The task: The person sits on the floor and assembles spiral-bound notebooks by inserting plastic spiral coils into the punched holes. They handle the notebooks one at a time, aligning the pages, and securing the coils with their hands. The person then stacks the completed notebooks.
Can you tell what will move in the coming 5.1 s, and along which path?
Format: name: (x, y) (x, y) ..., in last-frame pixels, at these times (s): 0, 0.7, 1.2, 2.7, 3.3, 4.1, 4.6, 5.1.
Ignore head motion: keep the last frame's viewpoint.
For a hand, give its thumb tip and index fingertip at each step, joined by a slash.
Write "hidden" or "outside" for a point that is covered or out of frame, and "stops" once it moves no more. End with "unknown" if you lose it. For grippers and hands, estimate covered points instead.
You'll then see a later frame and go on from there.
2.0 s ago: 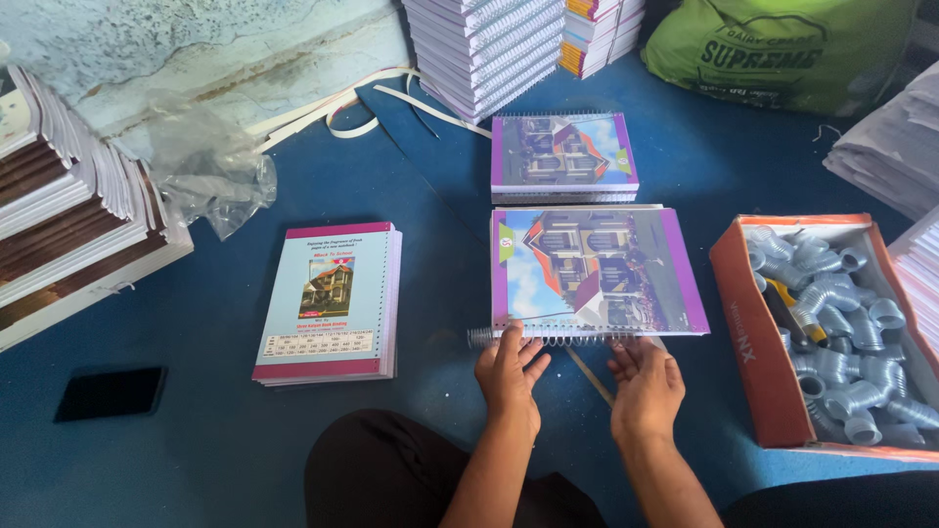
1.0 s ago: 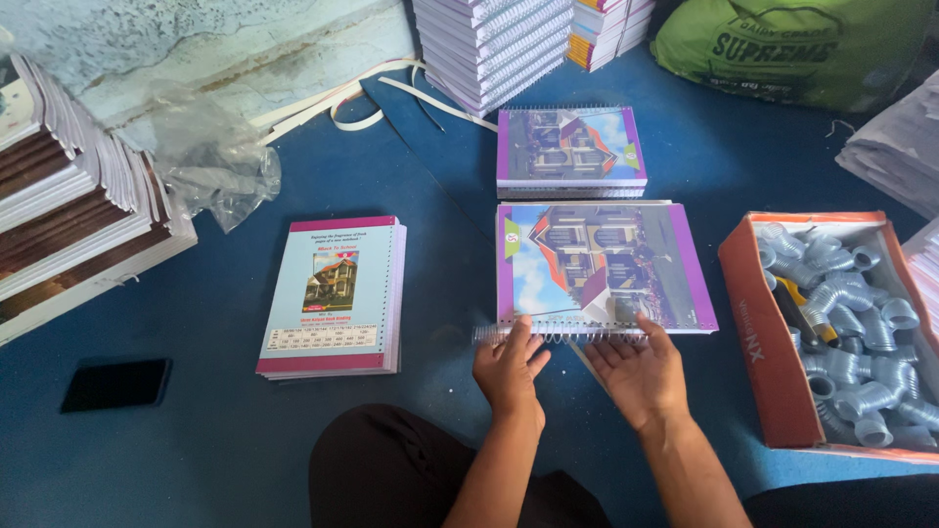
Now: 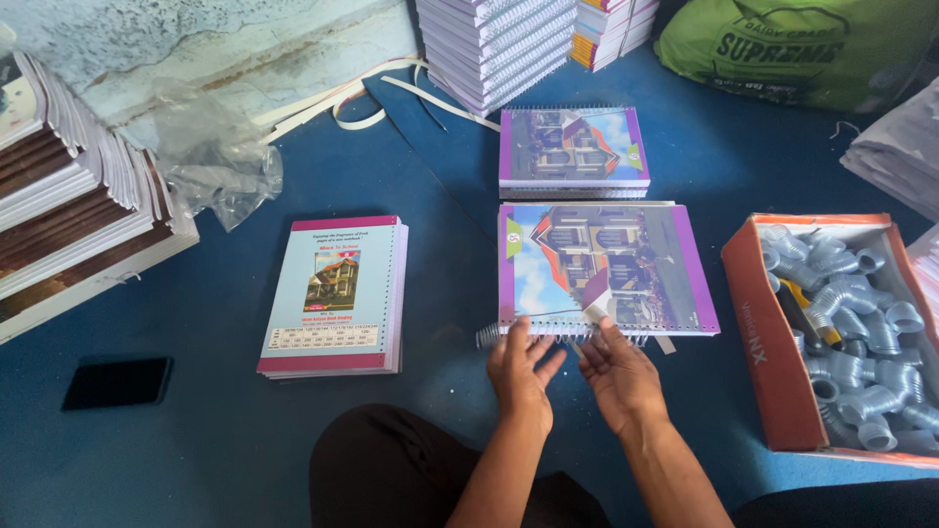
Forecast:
left hand: (524, 320)/(527, 324) (557, 329)/(545, 314) (524, 319)/(531, 324) (526, 313)/(527, 326) (522, 322)/(524, 320) (554, 325)/(546, 324) (536, 325)/(533, 320) (535, 315)/(536, 326)
right hand: (609, 321)/(598, 330) (607, 319)/(594, 331) (602, 329)/(605, 329) (656, 327)/(644, 329) (662, 310)/(623, 334) (660, 323)/(629, 324) (657, 319)/(634, 336) (620, 322)/(611, 325)

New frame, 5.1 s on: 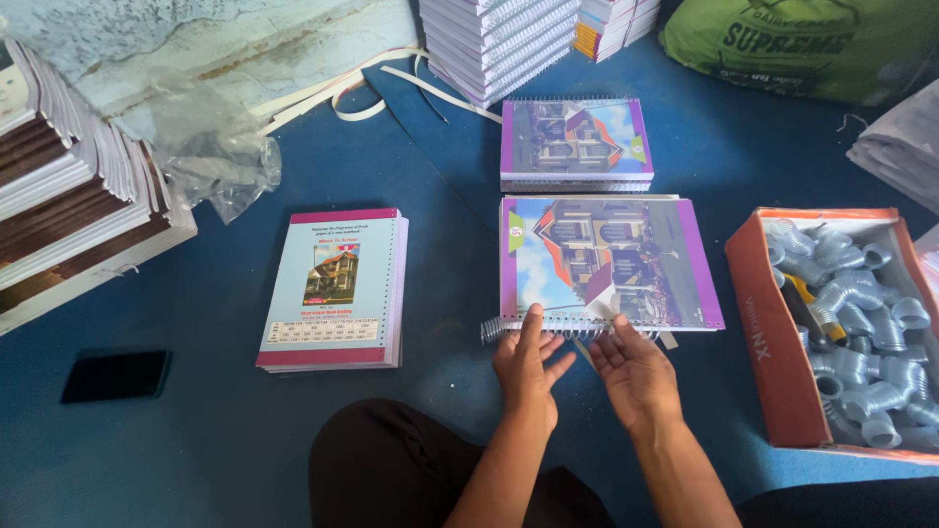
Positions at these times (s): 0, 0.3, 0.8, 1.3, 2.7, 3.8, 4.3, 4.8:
left hand: (538, 312)/(539, 323) (562, 324)/(552, 315) (532, 322)/(537, 317) (543, 313)/(540, 319) (532, 314)/(532, 324) (533, 310)/(533, 326) (555, 320)/(549, 324) (541, 320)/(541, 320)
right hand: (624, 319)/(614, 321) (625, 326)/(604, 324) (617, 314)/(603, 337) (617, 317)/(608, 326) (673, 337)/(665, 337) (630, 330)/(628, 317) (621, 327)/(611, 317) (633, 314)/(611, 325)

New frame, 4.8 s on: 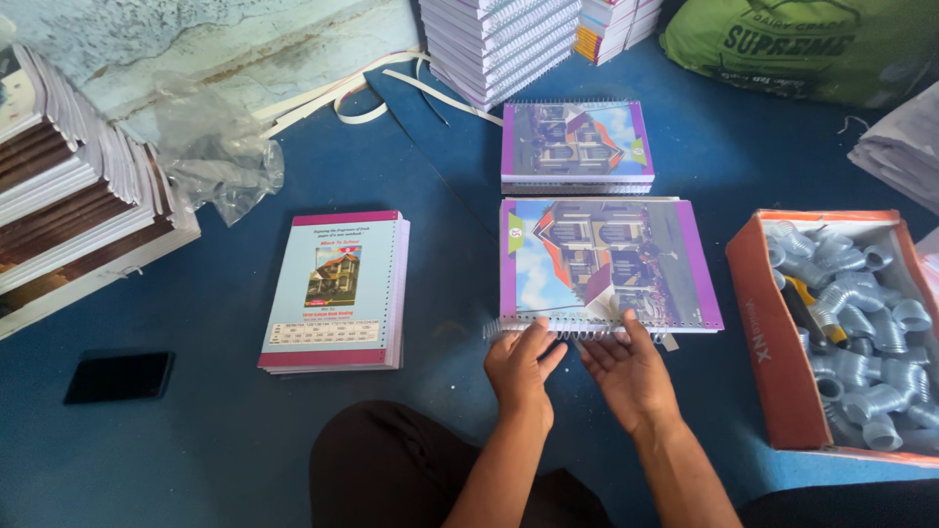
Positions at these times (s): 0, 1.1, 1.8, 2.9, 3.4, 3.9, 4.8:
left hand: (540, 320)/(539, 321) (518, 308)/(523, 321) (559, 324)/(538, 315) (541, 316)/(542, 320) (530, 319)/(533, 320) (531, 309)/(524, 314) (552, 329)/(543, 309)
right hand: (631, 315)/(609, 326) (640, 328)/(637, 326) (635, 316)/(631, 326) (677, 322)/(655, 320) (682, 319)/(648, 325) (672, 320)/(650, 325) (656, 315)/(635, 325)

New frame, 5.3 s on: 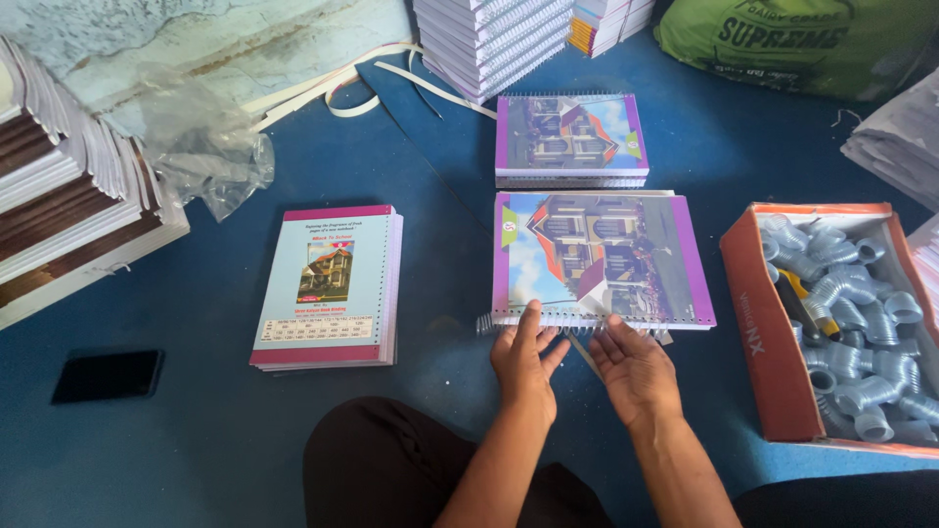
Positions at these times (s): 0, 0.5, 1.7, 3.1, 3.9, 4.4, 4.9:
left hand: (536, 306)/(539, 311) (526, 303)/(524, 318) (546, 316)/(539, 318) (522, 312)/(527, 313) (519, 317)/(504, 310) (509, 294)/(518, 313) (538, 312)/(531, 322)
right hand: (618, 320)/(616, 318) (625, 313)/(615, 320) (644, 309)/(626, 317) (679, 330)/(682, 337) (673, 305)/(649, 327) (650, 319)/(642, 314) (643, 318)/(629, 313)

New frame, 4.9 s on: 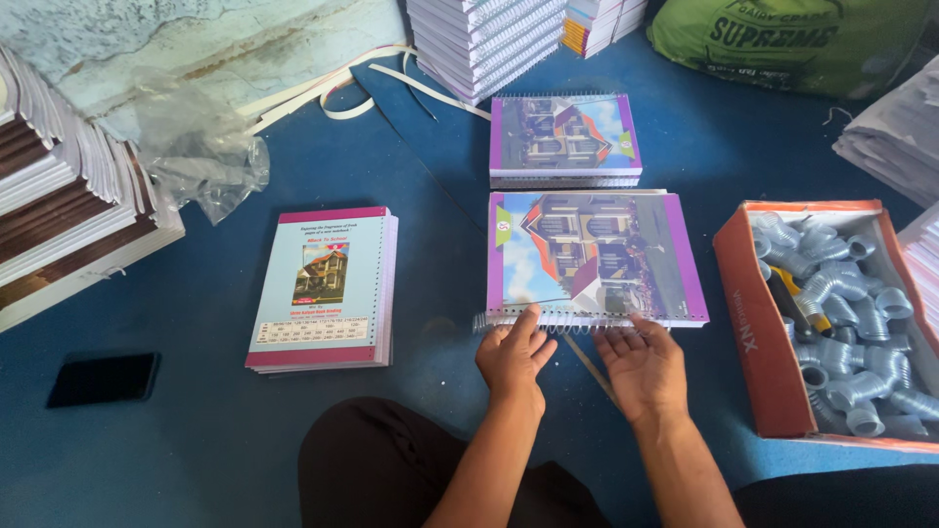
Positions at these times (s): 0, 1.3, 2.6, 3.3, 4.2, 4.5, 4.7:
right hand: (640, 316)/(626, 311) (680, 311)/(640, 321) (645, 301)/(631, 317) (629, 304)/(613, 318) (685, 313)/(669, 312) (689, 323)/(680, 325) (690, 324)/(682, 330)

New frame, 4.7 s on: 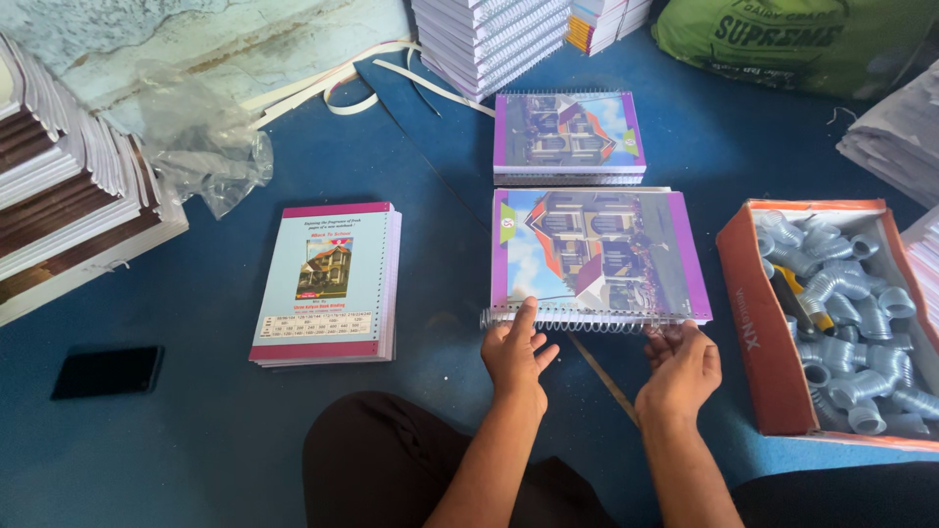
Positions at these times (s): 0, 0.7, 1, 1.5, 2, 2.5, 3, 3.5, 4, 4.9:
left hand: (533, 301)/(528, 316) (523, 309)/(522, 303) (528, 299)/(523, 315) (538, 309)/(536, 312) (523, 305)/(527, 307) (519, 292)/(524, 318) (551, 302)/(550, 318) (511, 297)/(514, 311) (536, 310)/(533, 300) (521, 296)/(522, 318)
right hand: (691, 324)/(682, 329) (695, 305)/(654, 323) (648, 320)/(641, 310) (648, 304)/(632, 320) (625, 312)/(622, 313) (619, 316)/(624, 304) (608, 320)/(605, 311) (643, 316)/(629, 310) (659, 304)/(645, 313) (694, 324)/(684, 329)

